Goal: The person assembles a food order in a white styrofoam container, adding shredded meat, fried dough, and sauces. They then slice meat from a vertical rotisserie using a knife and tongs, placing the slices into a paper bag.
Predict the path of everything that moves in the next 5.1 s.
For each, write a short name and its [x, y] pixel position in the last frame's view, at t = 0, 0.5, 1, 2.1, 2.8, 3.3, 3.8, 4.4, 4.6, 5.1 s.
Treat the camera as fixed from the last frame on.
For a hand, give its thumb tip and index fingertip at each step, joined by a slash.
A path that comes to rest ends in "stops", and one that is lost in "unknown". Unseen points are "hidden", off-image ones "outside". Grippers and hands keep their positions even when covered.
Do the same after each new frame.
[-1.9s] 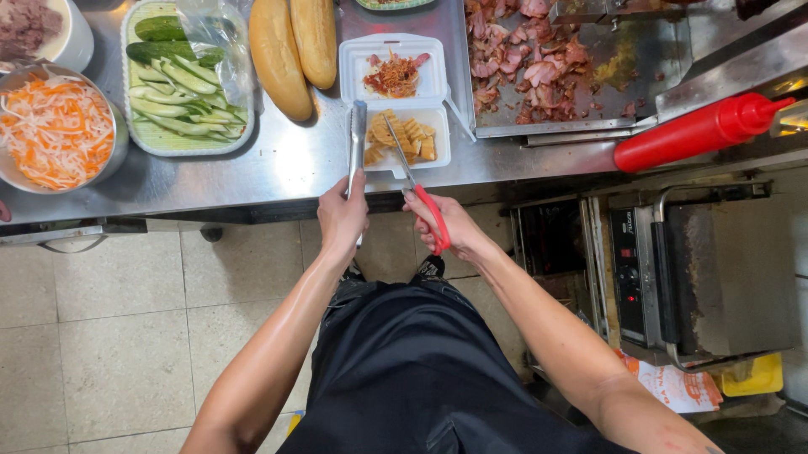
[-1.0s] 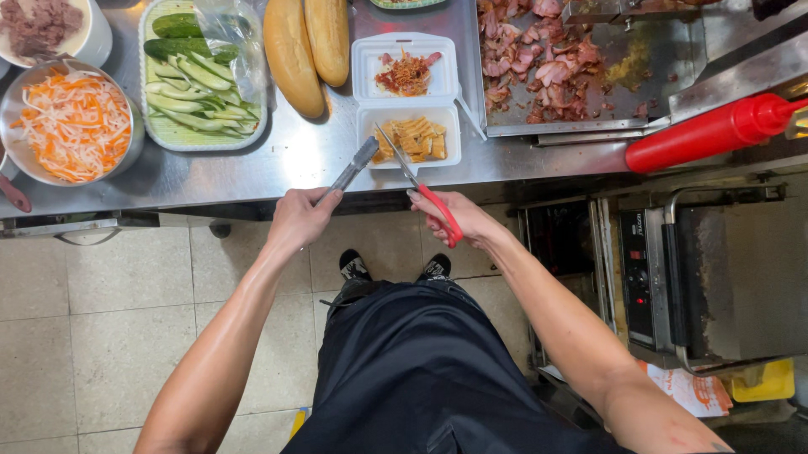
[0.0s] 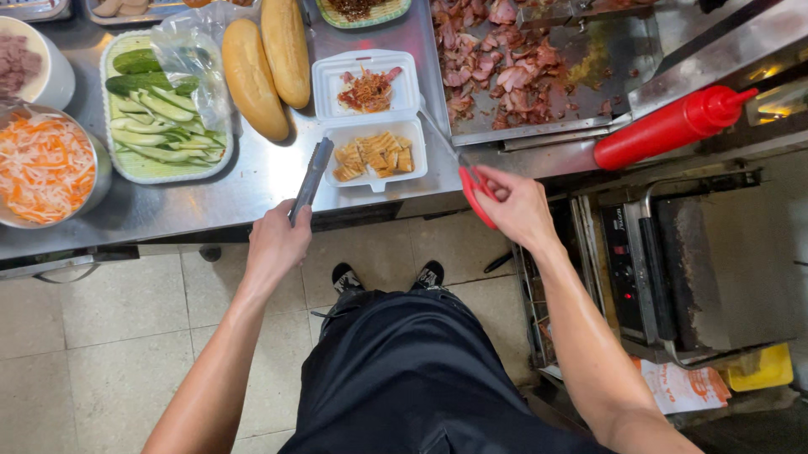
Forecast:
metal tongs: [309, 183] [333, 188] [330, 198] [415, 161] [479, 114] [493, 132] stops
red-handled scissors: [462, 166] [434, 192] [428, 194] [501, 129] [505, 121] stops
red squeeze bottle: [667, 130] [667, 130] [667, 130] [667, 130] [667, 130] [623, 136] [401, 131] [410, 119] [423, 111] [451, 109]
left hand: [309, 206]/[303, 204] [328, 210]/[324, 220] [327, 215]/[323, 222] [418, 182]/[418, 171] [505, 139]/[468, 113] [359, 169]/[349, 158] [335, 178]/[334, 169] stops
right hand: [474, 192]/[482, 168] [452, 217]/[453, 193] [444, 219]/[444, 194] [499, 152]/[512, 139] [630, 147]/[599, 149] [655, 131]/[620, 122] [389, 149]/[407, 123] [396, 125]/[418, 94] [410, 121]/[428, 95] [435, 118]/[455, 92]

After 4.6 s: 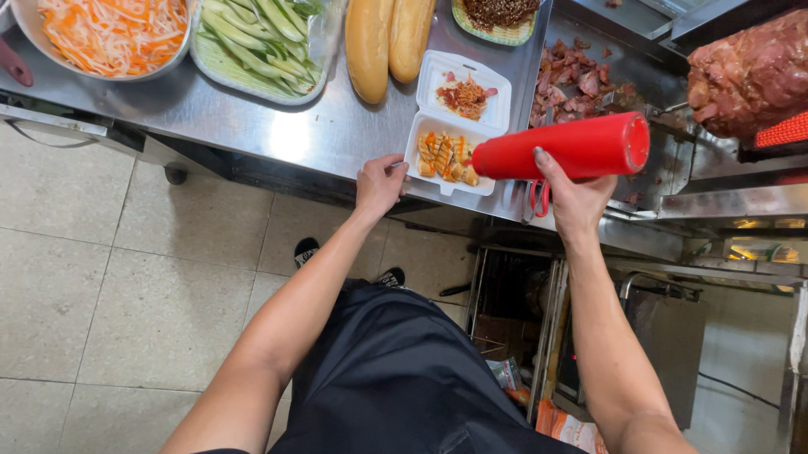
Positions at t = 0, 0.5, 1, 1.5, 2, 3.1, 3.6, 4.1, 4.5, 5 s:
red squeeze bottle: [559, 148] [579, 157] [583, 198] [732, 272] [749, 269] [761, 265] stops
red squeeze bottle: hidden hidden hidden hidden hidden hidden outside outside [719, 246] [588, 173]
left hand: [405, 164]/[405, 156] [406, 165]/[406, 157] [454, 161]/[451, 160] [734, 308]/[739, 252] [689, 298]/[686, 275] outside outside outside/[804, 439] [480, 235]/[464, 190] [444, 190]/[434, 173]
right hand: [542, 150]/[567, 135] [561, 158]/[586, 143] [622, 201]/[597, 188] [691, 293]/[686, 288] [720, 259]/[764, 279] outside outside outside/[718, 426] [729, 277]/[760, 251] [560, 180]/[594, 161]

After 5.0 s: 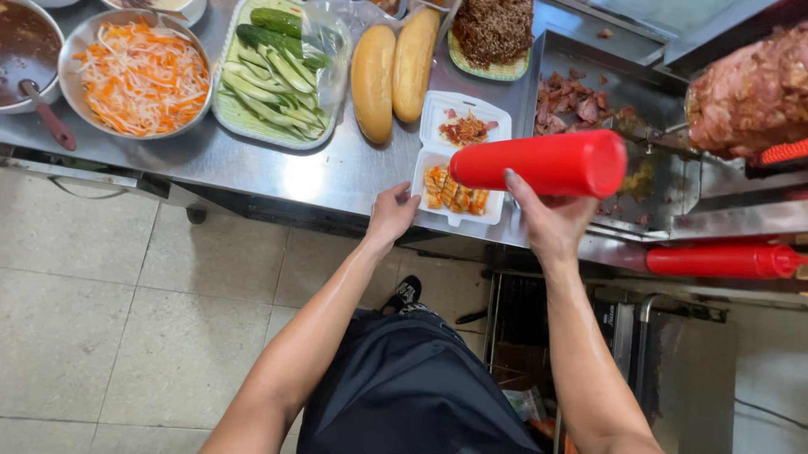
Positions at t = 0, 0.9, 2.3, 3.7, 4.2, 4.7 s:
red squeeze bottle: [537, 164] [535, 158] [583, 166] outside hidden hidden
left hand: [416, 196]/[408, 182] [410, 192]/[411, 178] [414, 196]/[410, 180] outside [572, 298]/[574, 296] [448, 216]/[451, 215]
right hand: [510, 173]/[542, 153] [525, 161]/[549, 143] [577, 167]/[603, 154] outside unknown

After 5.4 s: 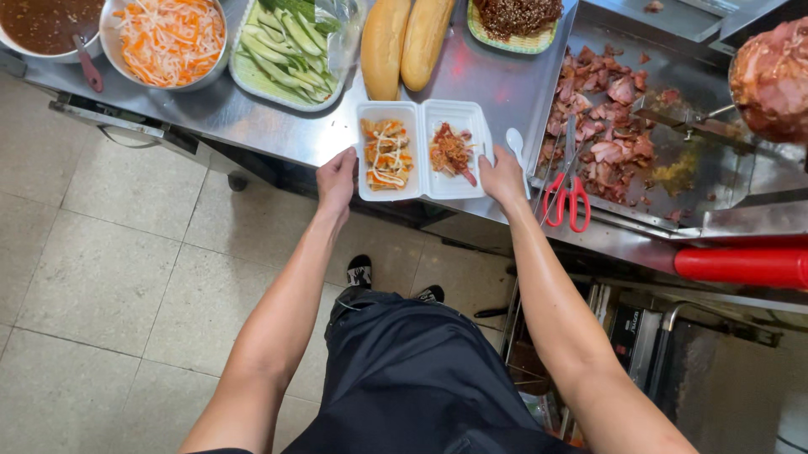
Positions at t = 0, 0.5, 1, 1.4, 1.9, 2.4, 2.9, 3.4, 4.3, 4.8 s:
white styrofoam container: [423, 151] [421, 138] [417, 145] [419, 143] [428, 144] [452, 131] stops
clear plastic bag: [343, 32] [343, 32] [343, 32] [343, 32] [343, 32] outside outside outside [368, 130] [357, 129]
left hand: [353, 152]/[361, 151] [393, 142]/[397, 140] [386, 141]/[403, 152] [380, 141]/[403, 150] [392, 145]/[396, 130] outside outside outside [358, 97]/[355, 95] [346, 93]/[311, 61]
right hand: [482, 158]/[490, 148] [411, 161]/[420, 134] [411, 162]/[422, 137] [407, 166]/[433, 131] [413, 163]/[442, 134] [430, 158]/[455, 136] [431, 151]/[446, 136] [404, 131]/[412, 115] [398, 100]/[402, 96] [368, 138]/[406, 53]

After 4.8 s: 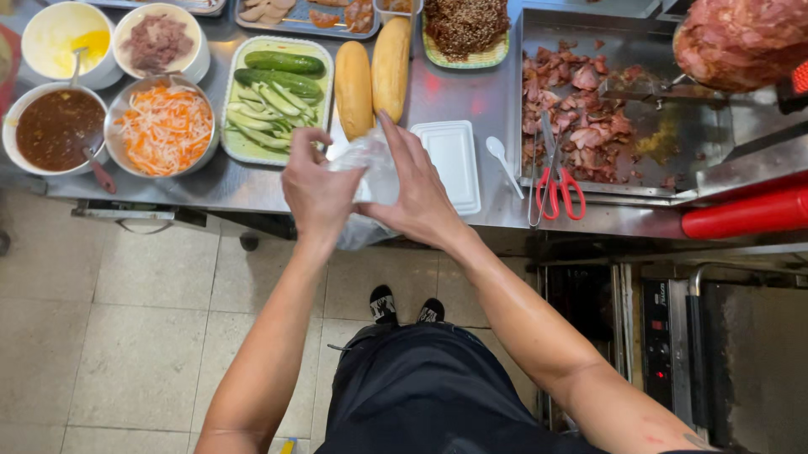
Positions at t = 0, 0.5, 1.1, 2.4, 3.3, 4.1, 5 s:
white styrofoam container: [446, 168] [422, 181] [391, 229] [490, 188] stops
clear plastic bag: [362, 189] [318, 234] [304, 208] [467, 187] [476, 198] stops
left hand: [348, 162]/[315, 144] [277, 209]/[258, 206] [280, 176]/[275, 165] [555, 220]/[549, 202] outside [800, 331]/[797, 328] [454, 200]/[436, 169]
right hand: [374, 195]/[392, 122] [421, 173]/[450, 147] [411, 216]/[397, 210] [578, 258]/[570, 239] outside outside [544, 225]/[533, 226]

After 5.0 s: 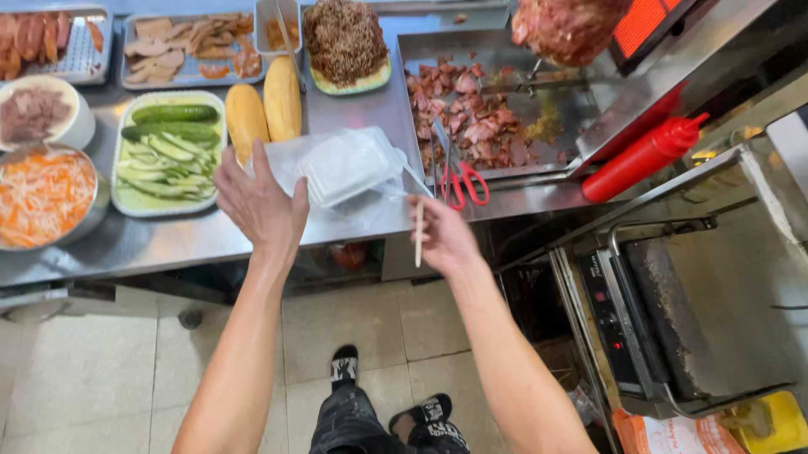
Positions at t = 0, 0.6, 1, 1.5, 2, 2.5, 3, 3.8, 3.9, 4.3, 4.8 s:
metal tongs: [442, 168] [442, 168] [442, 168] [442, 168] [442, 168] [442, 168] [442, 168] [582, 242] [629, 310] [589, 309] hidden
white and orange paper bag: [675, 436] [675, 436] [675, 436] [675, 436] [737, 428] [712, 415] [562, 338] [506, 311] [525, 307] [587, 279] [624, 267]
left hand: [299, 180]/[256, 144] [359, 145]/[341, 101] [605, 284]/[619, 270] [715, 370]/[727, 357] [760, 427]/[769, 411] [740, 408]/[746, 400] [567, 303]/[548, 305] [517, 293]/[520, 289] [541, 294]/[544, 290] [613, 269]/[610, 263] [653, 263]/[658, 262]
right hand: [422, 198]/[413, 201] [413, 182]/[405, 187] [645, 369]/[636, 366] [701, 451]/outside outside [758, 421]/[761, 411] [614, 299]/[613, 286] [580, 263]/[575, 269] [612, 299]/[596, 307] [631, 317]/[628, 314] [663, 301]/[661, 287]

